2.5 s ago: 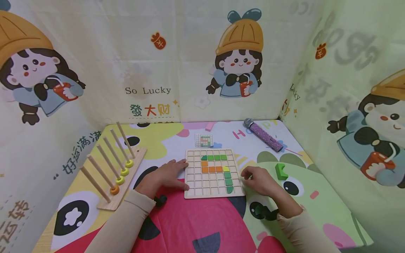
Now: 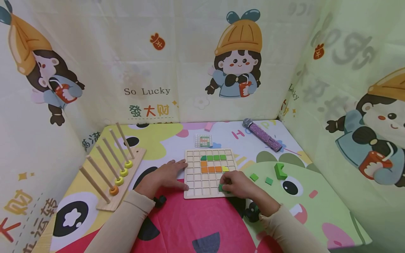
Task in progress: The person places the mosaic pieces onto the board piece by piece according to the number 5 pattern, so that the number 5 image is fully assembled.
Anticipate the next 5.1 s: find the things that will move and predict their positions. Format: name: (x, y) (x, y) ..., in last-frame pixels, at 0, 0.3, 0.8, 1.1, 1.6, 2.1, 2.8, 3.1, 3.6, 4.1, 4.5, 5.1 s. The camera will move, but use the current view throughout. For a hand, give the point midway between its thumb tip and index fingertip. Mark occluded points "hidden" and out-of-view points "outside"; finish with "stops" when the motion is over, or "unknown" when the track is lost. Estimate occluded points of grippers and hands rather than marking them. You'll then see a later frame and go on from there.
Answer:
green square mosaic tile: (269, 181) (269, 181) (269, 181) (269, 181) hidden hidden (267, 182) (266, 181) (249, 179) (224, 185) (213, 188) (211, 190)
right hand: (222, 188) (222, 190) (221, 191) (221, 191) (240, 178) (261, 178) (268, 183) (267, 185) (250, 180) (225, 186) (214, 188) (211, 190)

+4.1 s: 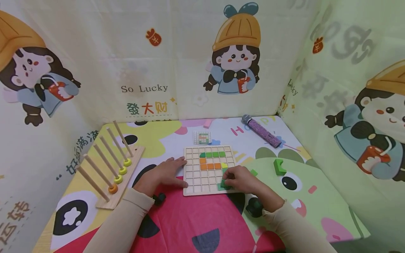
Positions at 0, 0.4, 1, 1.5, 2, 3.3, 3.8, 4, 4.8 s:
green square mosaic tile: (223, 182) (213, 185) stops
dark green quarter-circle tile: hidden hidden hidden hidden hidden (254, 196) (250, 188) (243, 183) (218, 181)
right hand: (225, 183) (214, 185) (211, 187) (213, 187) (217, 184) (254, 200) (249, 192) (242, 186) (216, 181)

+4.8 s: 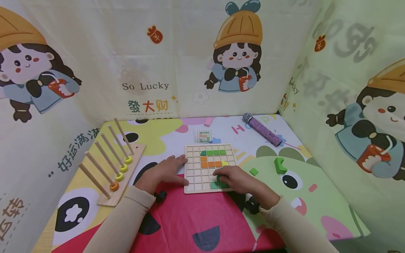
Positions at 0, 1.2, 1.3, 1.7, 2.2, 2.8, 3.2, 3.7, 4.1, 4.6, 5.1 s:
dark green quarter-circle tile: (218, 179) (205, 185) stops
light green square tile: (254, 171) (254, 171) (254, 171) (254, 171) (254, 171) (253, 171) (253, 171) (252, 170) (243, 165) (225, 166) (215, 168)
right hand: (216, 180) (204, 188) (204, 188) (206, 186) (223, 174) (249, 171) (254, 172) (253, 173) (244, 167) (226, 167) (216, 169)

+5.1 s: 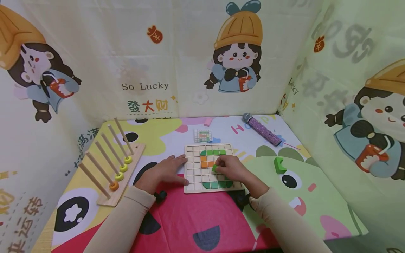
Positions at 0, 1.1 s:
light green square tile: (215, 168) (205, 176)
right hand: (216, 169) (205, 177)

